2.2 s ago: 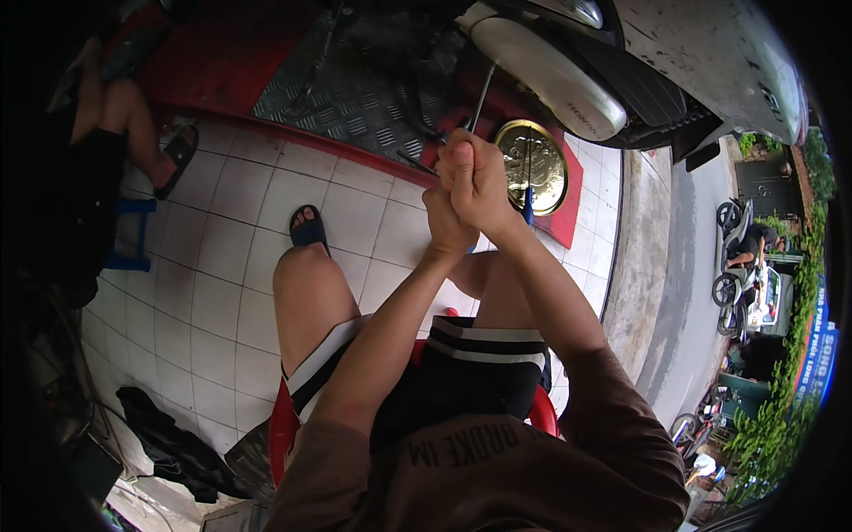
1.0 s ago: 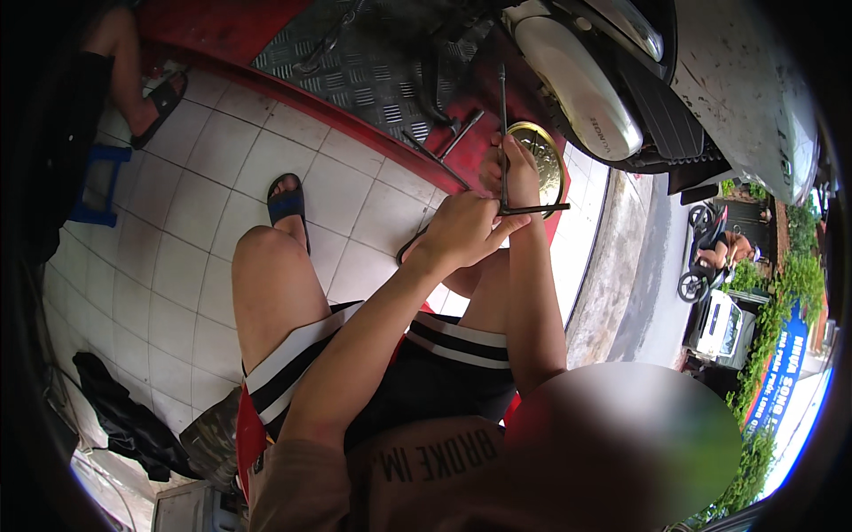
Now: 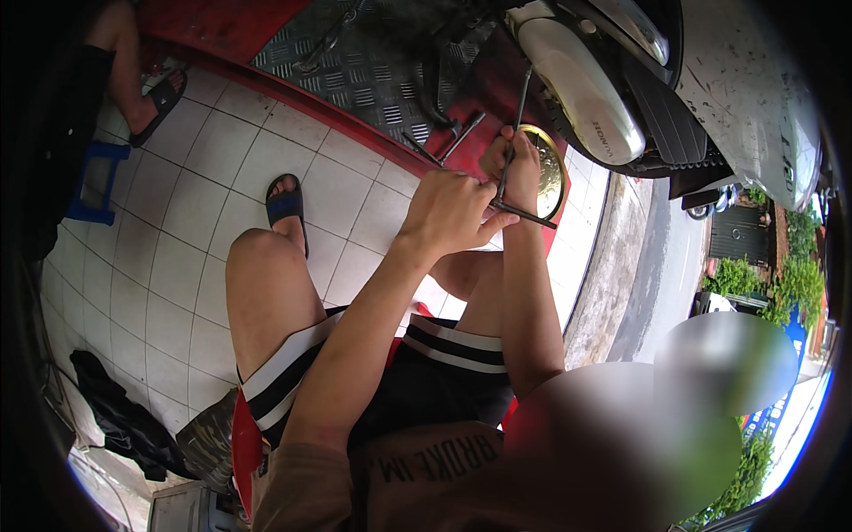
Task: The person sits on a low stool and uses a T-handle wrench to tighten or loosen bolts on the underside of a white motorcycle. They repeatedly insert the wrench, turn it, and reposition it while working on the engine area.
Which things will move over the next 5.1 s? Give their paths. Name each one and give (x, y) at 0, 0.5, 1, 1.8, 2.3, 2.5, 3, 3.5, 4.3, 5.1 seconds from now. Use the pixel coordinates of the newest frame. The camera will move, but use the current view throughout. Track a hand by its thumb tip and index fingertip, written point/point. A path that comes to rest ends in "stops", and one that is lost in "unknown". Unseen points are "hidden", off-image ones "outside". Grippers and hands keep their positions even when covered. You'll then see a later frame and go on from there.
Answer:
long T-handle socket wrench: (511, 148) (507, 141) (511, 136) (484, 125) (491, 123) (496, 124) (496, 124) (500, 124) (499, 126) (491, 124)
left hand: (514, 218)/(477, 206) (510, 199)/(483, 199) (500, 200)/(483, 197) (437, 149)/(490, 188) (443, 206)/(432, 149) (476, 223)/(467, 150) (458, 226)/(450, 171) (482, 224)/(466, 157) (494, 249)/(478, 173) (486, 214)/(455, 157)
right hand: (520, 129)/(504, 136) (576, 155)/(533, 152) (570, 200)/(524, 193) (491, 125)/(469, 129) (484, 113)/(474, 129) (493, 111)/(483, 126) (494, 105)/(485, 121) (498, 103)/(488, 118) stops

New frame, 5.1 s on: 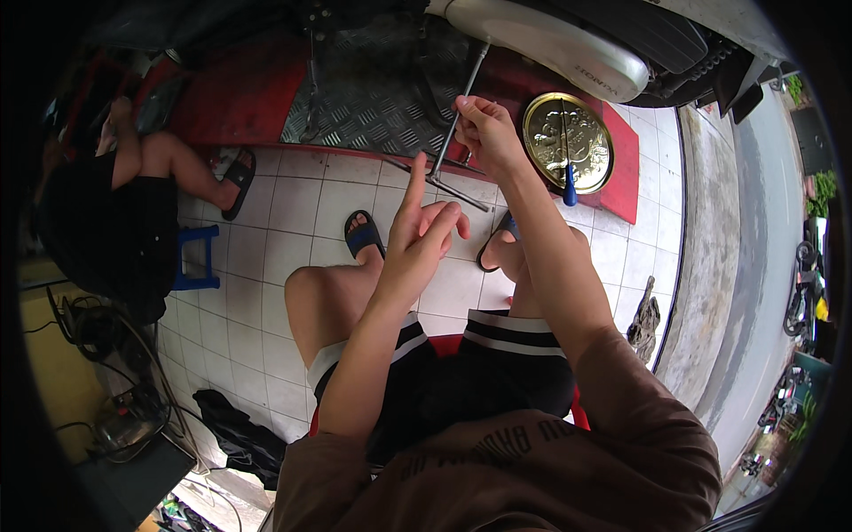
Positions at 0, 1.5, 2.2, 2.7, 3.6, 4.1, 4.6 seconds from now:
long T-handle socket wrench: (455, 121) (462, 124) (470, 124) (467, 125) (459, 125) (458, 125) (482, 123)
left hand: (458, 208)/(432, 165) (479, 219)/(439, 169) (481, 218)/(442, 168) (481, 218)/(445, 167) (470, 206)/(455, 174) (449, 188)/(441, 158) (460, 189)/(466, 180)
right hand: (461, 95)/(459, 110) (468, 92)/(469, 104) (477, 86)/(475, 100) (471, 88)/(474, 100) (469, 88)/(466, 96) (471, 90)/(466, 101) (495, 53)/(497, 40)

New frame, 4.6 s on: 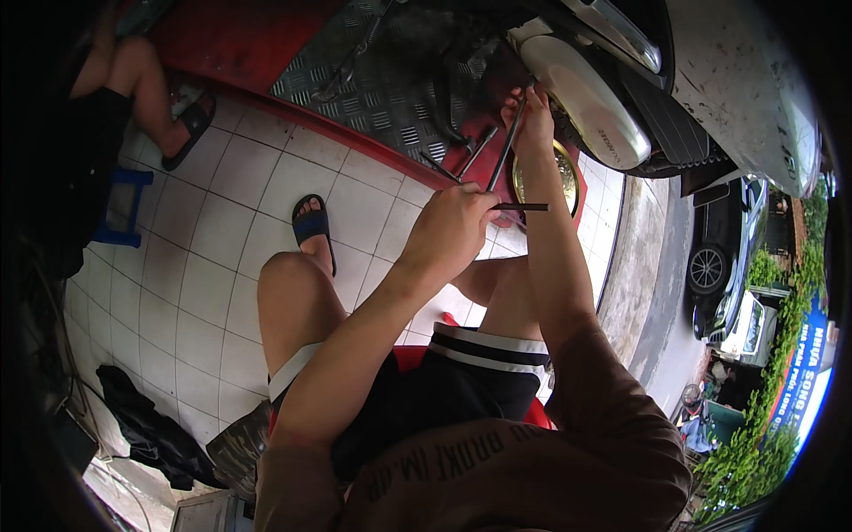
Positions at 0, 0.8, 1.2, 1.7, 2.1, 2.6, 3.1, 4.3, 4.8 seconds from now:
long T-handle socket wrench: (506, 149) (505, 217) (529, 245) (530, 233) (537, 219) (576, 244) (615, 275) (599, 289) (533, 202)
left hand: (486, 208)/(492, 201) (511, 267)/(504, 264) (541, 300)/(537, 293) (536, 279)/(535, 276) (560, 284)/(558, 253) outside/(585, 528) (506, 360)/(480, 353) (491, 457)/(519, 422) (508, 447)/(521, 409)
right hand: (529, 88)/(532, 77) (514, 165)/(516, 163) (531, 188)/(531, 183) (531, 180)/(526, 180) (517, 201)/(512, 206) (570, 246)/(565, 255) (611, 280)/(604, 288) (595, 294)/(587, 300) (536, 188)/(527, 199)

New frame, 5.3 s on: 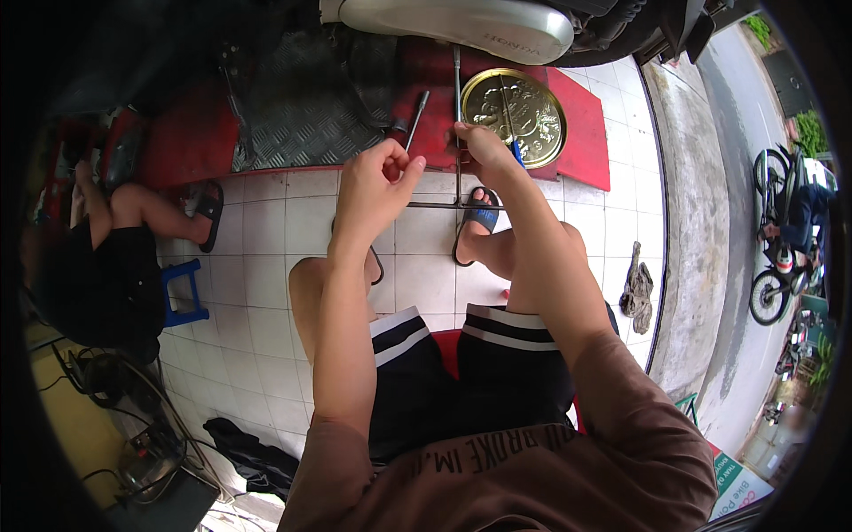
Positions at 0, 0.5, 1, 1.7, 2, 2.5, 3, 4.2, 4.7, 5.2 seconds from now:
long T-handle socket wrench: (458, 136) (458, 126) (453, 122) (456, 117) (456, 116) (447, 114) (447, 115) (449, 132) (448, 128) (454, 128)
left hand: (421, 176)/(404, 179) (456, 192)/(448, 189) (461, 169)/(459, 192) (451, 146)/(465, 175) (455, 148)/(466, 176) (442, 134)/(437, 139) (453, 122)/(452, 157) (371, 157)/(393, 175) (389, 173)/(391, 176) (483, 205)/(479, 173)
right hand: (457, 122)/(447, 138) (462, 115)/(452, 126) (455, 104)/(447, 120) (450, 96)/(449, 114) (449, 96)/(449, 114) (446, 162)/(427, 183) (436, 177)/(434, 206) (449, 166)/(445, 178) (438, 155)/(437, 163) (441, 149)/(451, 160)

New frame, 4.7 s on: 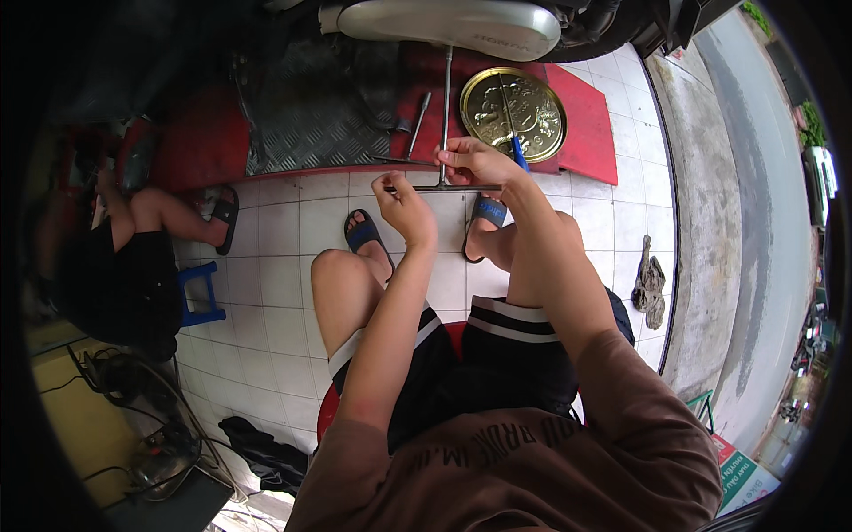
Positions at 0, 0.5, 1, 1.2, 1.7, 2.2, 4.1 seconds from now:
left hand: (392, 172)/(394, 175) (480, 197)/(474, 167) (491, 209)/(431, 173) (495, 219)/(466, 184) (500, 220)/(465, 181) (495, 218)/(440, 175) (473, 211)/(442, 188)
right hand: (436, 152)/(435, 159) (438, 146)/(448, 156) (443, 135)/(452, 145) (442, 132)/(450, 142) (440, 127)/(444, 136) (443, 121)/(451, 131) (443, 110)/(450, 121)

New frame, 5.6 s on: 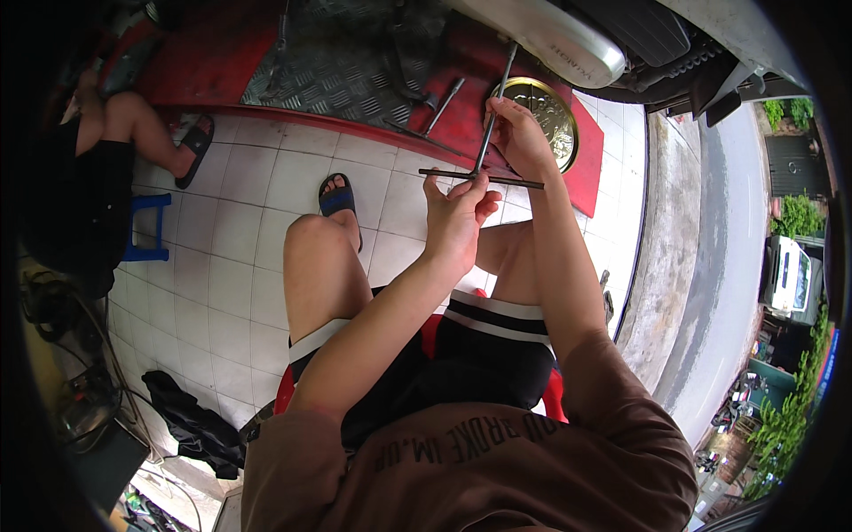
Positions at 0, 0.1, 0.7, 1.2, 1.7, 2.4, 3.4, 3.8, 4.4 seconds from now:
left hand: (482, 176)/(459, 169) (480, 177)/(443, 163) (466, 178)/(415, 178) (470, 190)/(457, 164) (481, 173)/(489, 187) (492, 192)/(471, 163) (504, 198)/(477, 154) (499, 192)/(464, 157) (485, 171)/(499, 183)
right hand: (495, 98)/(490, 107) (498, 94)/(489, 100) (509, 60)/(518, 45) (509, 58)/(513, 46) (480, 119)/(473, 120) (491, 102)/(490, 115) (500, 89)/(498, 99) (503, 84)/(499, 95) (502, 80)/(496, 84)

